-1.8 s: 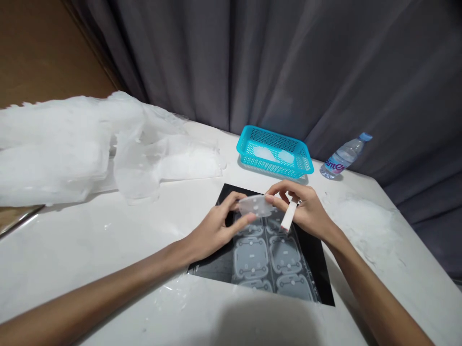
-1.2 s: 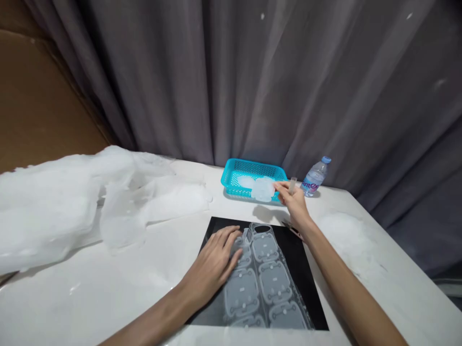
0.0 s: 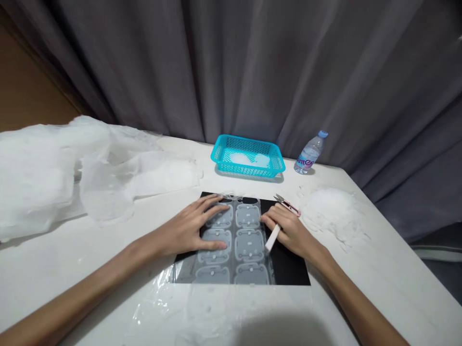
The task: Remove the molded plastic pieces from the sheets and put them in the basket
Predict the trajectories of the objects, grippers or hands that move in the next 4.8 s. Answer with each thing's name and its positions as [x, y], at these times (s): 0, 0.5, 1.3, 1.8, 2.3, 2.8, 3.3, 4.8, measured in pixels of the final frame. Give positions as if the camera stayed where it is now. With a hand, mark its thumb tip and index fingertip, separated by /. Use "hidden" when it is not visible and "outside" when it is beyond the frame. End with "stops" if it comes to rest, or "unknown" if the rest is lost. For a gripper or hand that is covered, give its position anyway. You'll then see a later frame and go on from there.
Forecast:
white flat craft knife: [273, 237] [289, 228] [279, 234] [286, 236] [277, 244] [308, 199] [299, 215] [277, 238]
translucent molded plastic sheet: [234, 244] [233, 250] [233, 250] [233, 250] [233, 250] [230, 250] [226, 253] [226, 253]
translucent molded plastic piece: [248, 216] [248, 216] [248, 216] [248, 216] [248, 216] [272, 187] [231, 229] [235, 231]
left hand: [222, 246]/[229, 208] [253, 240]/[255, 216] [253, 242]/[253, 211] [253, 242]/[253, 211] [253, 241]/[253, 211] [253, 242]/[251, 198] [246, 220]/[247, 213] [246, 227]/[237, 229]
right hand: [266, 219]/[262, 226] [262, 224]/[261, 230] [254, 233]/[253, 235] [260, 232]/[256, 234] [255, 235]/[250, 232] [287, 185]/[282, 186] [277, 202]/[261, 208] [255, 219]/[252, 219]

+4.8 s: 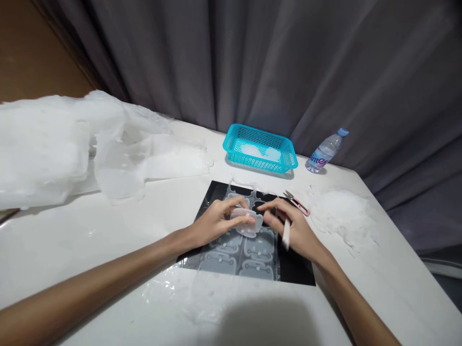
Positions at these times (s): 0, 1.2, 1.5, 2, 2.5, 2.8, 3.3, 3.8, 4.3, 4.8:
white flat craft knife: [287, 234] [254, 229] [255, 231] [299, 160] [267, 236] [265, 238] [263, 238] [268, 239] [267, 254] [298, 192]
translucent molded plastic piece: [247, 222] [233, 205] [233, 207] hidden hidden hidden hidden hidden hidden hidden
translucent molded plastic piece: hidden hidden hidden [231, 213] [231, 213] [231, 213] [231, 213] [231, 213] [231, 213] [255, 188]
left hand: [255, 220]/[245, 220] [222, 207]/[228, 200] [222, 204]/[226, 200] [230, 232]/[240, 210] [238, 236]/[242, 213] [239, 239]/[242, 211] [240, 239]/[242, 212] [240, 240]/[240, 209] [232, 247]/[232, 245] [240, 234]/[231, 232]
right hand: [265, 212]/[262, 211] [239, 203]/[232, 199] [241, 202]/[238, 201] [292, 142]/[277, 157] [242, 231]/[241, 231] [242, 234]/[240, 236] [241, 232]/[236, 236] [246, 235]/[241, 235] [237, 234]/[232, 227] [269, 179]/[266, 184]

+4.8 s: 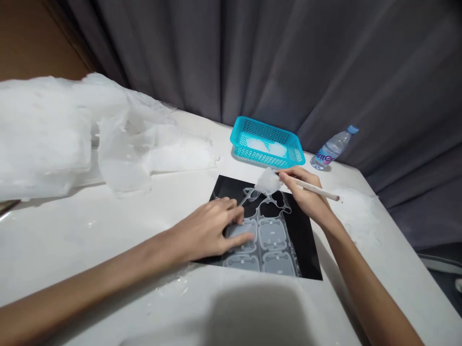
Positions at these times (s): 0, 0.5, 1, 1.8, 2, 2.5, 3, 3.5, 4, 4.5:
white flat craft knife: [310, 187] [280, 207] [261, 197] [288, 217] [289, 214] [290, 213] [277, 238] [264, 245] [274, 219] [288, 206]
translucent molded plastic piece: [268, 183] [241, 224] [253, 227] [245, 216] [245, 216] [247, 218] [243, 213] [242, 207] [247, 216] [264, 208]
left hand: [252, 228]/[241, 225] [248, 211]/[242, 216] [246, 238]/[251, 242] [248, 206]/[244, 210] [247, 207]/[248, 212] [248, 204]/[256, 212] [239, 196]/[252, 197] [232, 188]/[249, 194] [232, 187]/[256, 204] [246, 249]/[254, 214]
right hand: [281, 174]/[276, 179] [262, 190]/[252, 201] [258, 185]/[258, 193] [259, 216]/[259, 214] [259, 211]/[258, 213] [262, 204]/[260, 209] [256, 228]/[248, 208] [254, 223]/[248, 219] [259, 205]/[255, 206] [272, 197]/[268, 203]

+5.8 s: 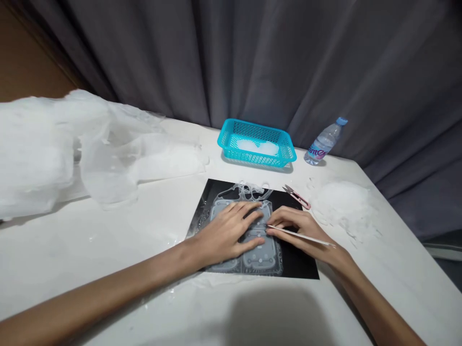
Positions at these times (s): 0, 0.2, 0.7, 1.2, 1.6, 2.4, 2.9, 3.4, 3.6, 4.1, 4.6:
white flat craft knife: [302, 236] [299, 237] [295, 240] [307, 244] [297, 246] [304, 245] [304, 241] [307, 236] [322, 224] [285, 222] [290, 226]
translucent molded plastic piece: [260, 215] [260, 215] [260, 215] [260, 215] [260, 215] [260, 215] [262, 212] [251, 219] [251, 226] [253, 230] [251, 231]
left hand: [264, 242]/[263, 217] [264, 241]/[264, 208] [263, 246]/[260, 222] [263, 246]/[261, 221] [262, 243]/[261, 221] [263, 245]/[259, 219] [266, 245]/[256, 195] [246, 202]/[251, 212] [254, 217]/[255, 213] [256, 218]/[249, 227] [255, 217]/[253, 225]
right hand: [271, 231]/[269, 229] [270, 234]/[269, 236] [265, 235]/[264, 238] [274, 237]/[270, 241] [268, 238]/[264, 238] [273, 238]/[270, 238] [278, 209]/[268, 207] [270, 229]/[257, 221] [287, 201]/[267, 208] [259, 215]/[261, 220] [265, 219]/[264, 223]

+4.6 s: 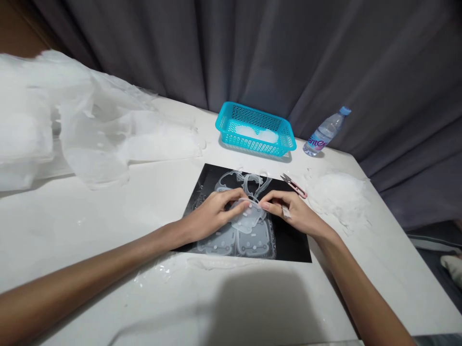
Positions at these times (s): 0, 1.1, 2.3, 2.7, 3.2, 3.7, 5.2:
white flat craft knife: [286, 212] [282, 218] [274, 243] [276, 242] [297, 207] [281, 230] [278, 234]
translucent molded plastic piece: [247, 216] [245, 214] [244, 208] [243, 162] [242, 118] stops
right hand: [261, 205]/[260, 210] [260, 206]/[258, 212] [261, 243]/[265, 226] [265, 247]/[270, 225] [280, 199]/[273, 210] [250, 224]/[245, 223] [250, 226]/[248, 229]

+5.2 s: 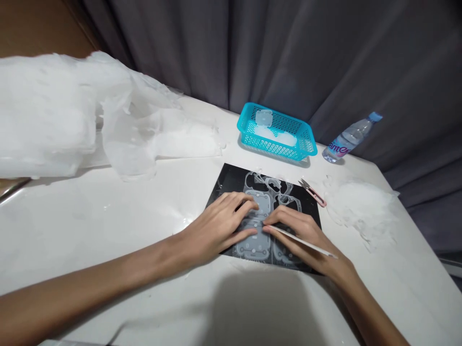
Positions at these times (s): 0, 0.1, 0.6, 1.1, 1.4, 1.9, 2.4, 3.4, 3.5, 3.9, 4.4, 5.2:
white flat craft knife: [300, 240] [298, 239] [293, 241] [293, 254] [328, 190] [317, 226] [270, 221] [282, 225] [281, 219] [284, 238] [275, 245] [273, 245]
translucent molded plastic sheet: [271, 229] [271, 229] [271, 229] [271, 229] [273, 232] [271, 242] [271, 242] [269, 238] [270, 236] stops
translucent molded plastic piece: [258, 205] [258, 205] [258, 205] [258, 205] [293, 177] [250, 222] [249, 231] [250, 211] [250, 210] [249, 200] [245, 192] [244, 192]
left hand: [256, 231]/[259, 214] [255, 234]/[256, 226] [254, 242]/[262, 229] [254, 242]/[254, 239] [254, 243]/[253, 239] [258, 212]/[254, 205] [258, 210]/[248, 217] [249, 192]/[245, 200] [247, 188]/[246, 198] [238, 174]/[246, 187] [232, 167]/[245, 178] [232, 165]/[242, 181]
right hand: [270, 229]/[267, 232] [268, 229]/[265, 232] [265, 228]/[262, 228] [261, 223]/[252, 214] [307, 170]/[300, 172] [273, 226]/[261, 224] [251, 206]/[254, 213] [273, 208]/[272, 202] [275, 204]/[273, 195] [271, 211]/[277, 216] [261, 224]/[269, 224] [260, 225]/[264, 225]

